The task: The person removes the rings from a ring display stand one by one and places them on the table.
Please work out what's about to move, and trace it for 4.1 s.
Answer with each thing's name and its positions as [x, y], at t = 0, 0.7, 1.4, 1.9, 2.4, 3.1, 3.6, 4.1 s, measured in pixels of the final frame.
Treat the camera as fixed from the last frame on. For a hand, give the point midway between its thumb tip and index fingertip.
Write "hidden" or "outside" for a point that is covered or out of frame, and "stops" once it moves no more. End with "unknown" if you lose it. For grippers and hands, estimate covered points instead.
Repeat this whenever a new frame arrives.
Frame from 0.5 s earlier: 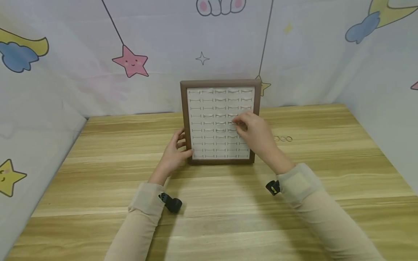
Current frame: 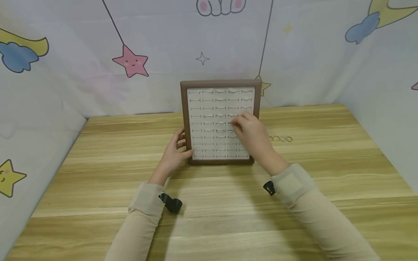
small silver ring: [232, 123] [232, 124] [245, 117] [272, 108] [293, 117] [296, 137] stops
right hand: [229, 125] [230, 127] [242, 114] [266, 106] [285, 114] [291, 134] [291, 137] [292, 137]

